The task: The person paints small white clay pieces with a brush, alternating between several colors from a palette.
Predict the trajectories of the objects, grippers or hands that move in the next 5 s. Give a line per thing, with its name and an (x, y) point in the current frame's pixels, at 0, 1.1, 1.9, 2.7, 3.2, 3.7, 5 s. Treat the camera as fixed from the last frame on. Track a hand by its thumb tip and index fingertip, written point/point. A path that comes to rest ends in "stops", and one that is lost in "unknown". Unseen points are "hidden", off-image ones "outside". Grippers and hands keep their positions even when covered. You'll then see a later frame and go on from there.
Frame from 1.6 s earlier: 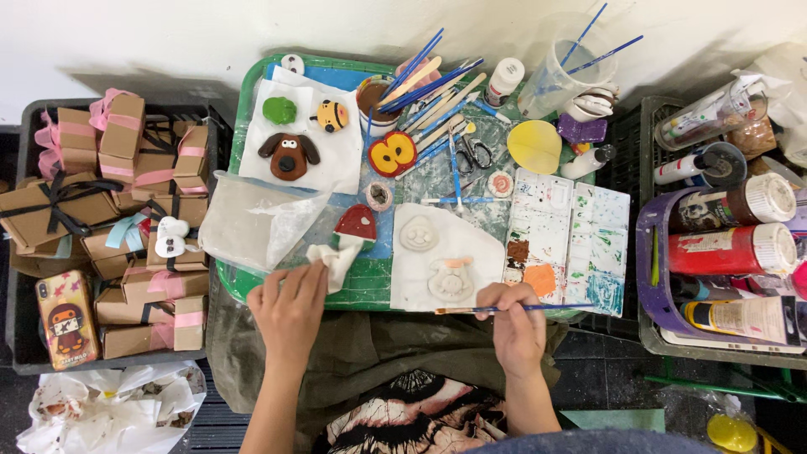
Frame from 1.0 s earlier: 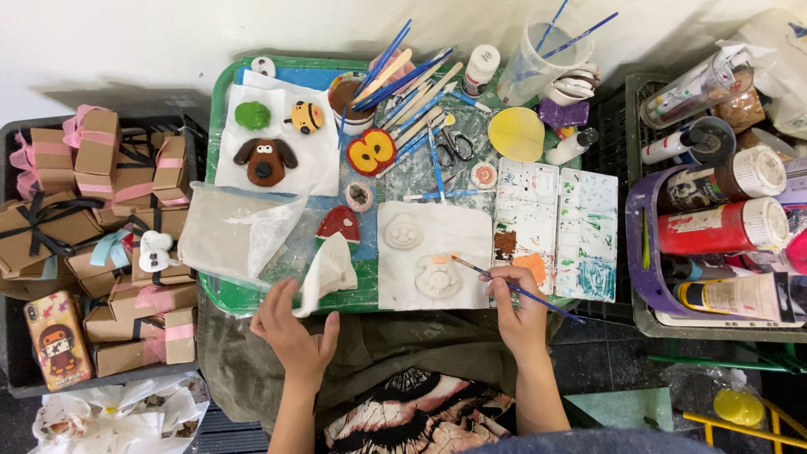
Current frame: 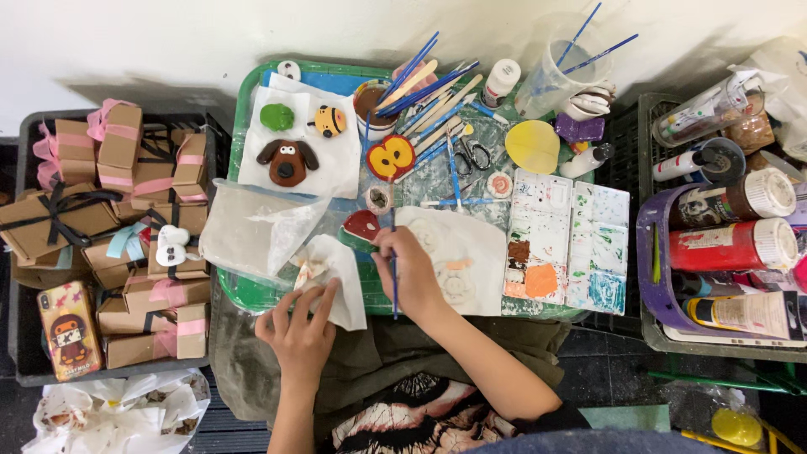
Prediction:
blue-handled paintbrush: (393, 262) (533, 279) (528, 266) (576, 285) (540, 283) (541, 271) (537, 273)
left hand: (311, 306)/(330, 281) (415, 276)/(414, 270) (411, 271)/(407, 270) stops
right hand: (375, 253)/(385, 251) (513, 273)/(511, 272) (505, 263)/(498, 261) (596, 273)/(593, 273) (511, 274)/(516, 271) (512, 260)/(513, 261) (511, 263)/(512, 269)

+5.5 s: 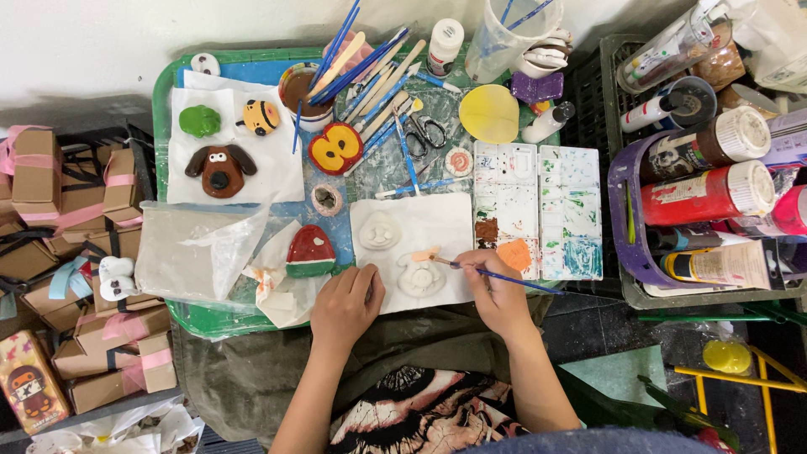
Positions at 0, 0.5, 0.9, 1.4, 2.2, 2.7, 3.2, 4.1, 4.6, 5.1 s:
blue-handled paintbrush: (497, 275) (517, 274) (562, 273) (561, 282) (566, 281) (579, 287) (500, 278) (495, 267) (455, 245) (477, 245)
right hand: (468, 267)/(465, 262) (483, 265)/(477, 264) (531, 265)/(523, 267) (523, 271)/(514, 274) (528, 271)/(522, 271) (540, 269)/(537, 266) (475, 265)/(470, 261) (472, 265)/(468, 260) (429, 253)/(432, 250) (449, 244)/(450, 243)

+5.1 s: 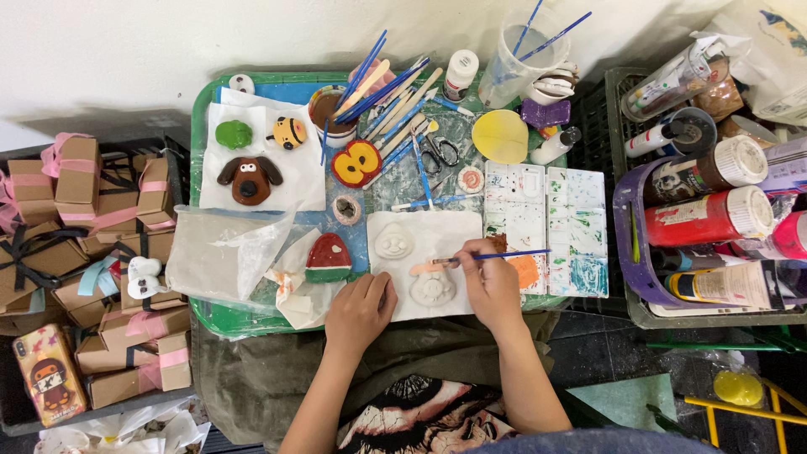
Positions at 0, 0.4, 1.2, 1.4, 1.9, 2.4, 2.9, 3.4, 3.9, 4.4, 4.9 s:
blue-handled paintbrush: (489, 256) (480, 254) (470, 255) (478, 253) (476, 256) (468, 254) (511, 255) (522, 263) (504, 273) (519, 279) (511, 284)
right hand: (463, 254)/(463, 253) (454, 254)/(454, 254) (447, 258)/(446, 257) (451, 254)/(449, 254) (450, 255)/(451, 254) (446, 257)/(446, 256) (487, 249)/(481, 251) (496, 255)/(491, 257) (472, 265)/(472, 267) (492, 268)/(487, 268) (486, 271)/(481, 270)

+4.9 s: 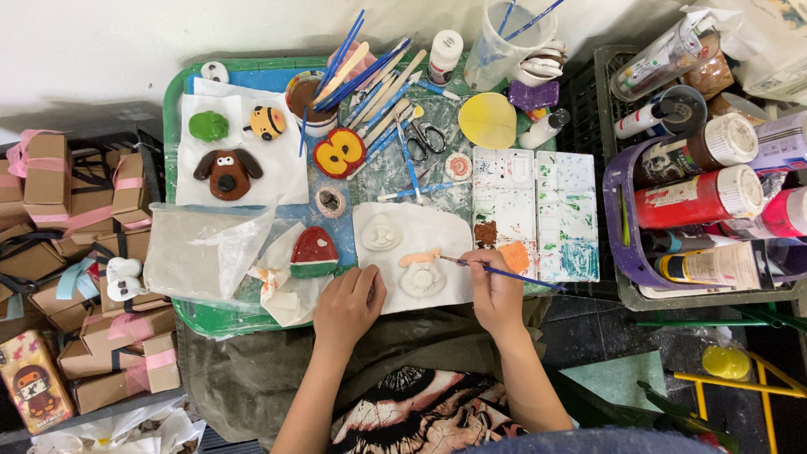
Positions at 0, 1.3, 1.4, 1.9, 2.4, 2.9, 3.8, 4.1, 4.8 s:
blue-handled paintbrush: (501, 272) (497, 281) (485, 288) (496, 281) (470, 241) (471, 244) (489, 249) (503, 265) (496, 246)
right hand: (475, 260)/(470, 259) (470, 264)/(468, 264) (459, 270)/(457, 268) (469, 264)/(467, 264) (444, 242)/(450, 242) (447, 245)/(446, 246) (462, 243)/(463, 242) (471, 249)/(470, 250) (460, 242)/(461, 245)

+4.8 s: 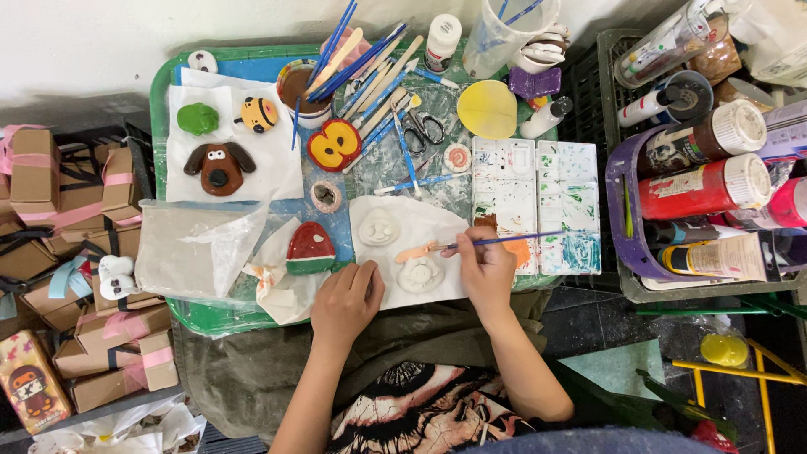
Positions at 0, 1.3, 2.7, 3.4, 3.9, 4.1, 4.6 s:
blue-handled paintbrush: (497, 240) (487, 247) (440, 233) (418, 217) (418, 211) (397, 220) (420, 205)
right hand: (460, 235)/(461, 238) (447, 246)/(442, 250) (423, 241)/(428, 243) (398, 231)/(409, 232) (403, 232)/(406, 231) (383, 241)/(392, 236) (399, 225)/(409, 223)

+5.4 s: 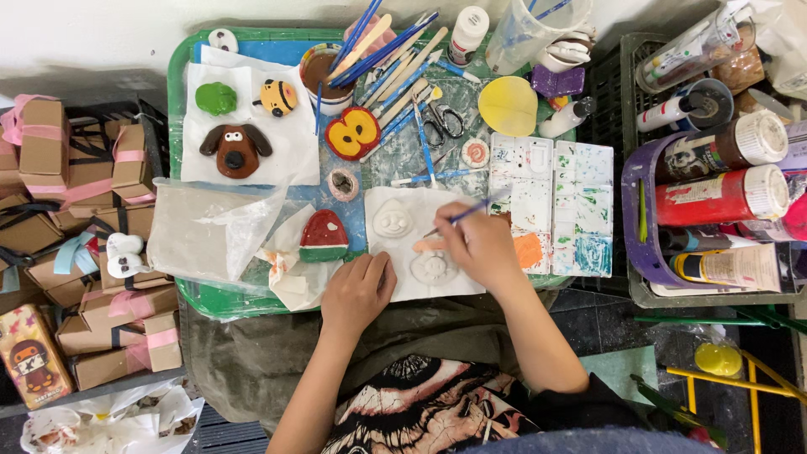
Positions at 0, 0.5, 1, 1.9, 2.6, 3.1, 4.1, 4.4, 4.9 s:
blue-handled paintbrush: (467, 212) (457, 275) (607, 251) (586, 272) (510, 280) (509, 268) (488, 211) (487, 205) (479, 199)
right hand: (439, 222)/(440, 220) (430, 268)/(434, 262) (567, 241)/(567, 243) (544, 265)/(541, 262) (476, 261)/(480, 261) (484, 255)/(487, 259) (454, 220)/(462, 230) (452, 213)/(459, 224) (449, 212)/(459, 222)

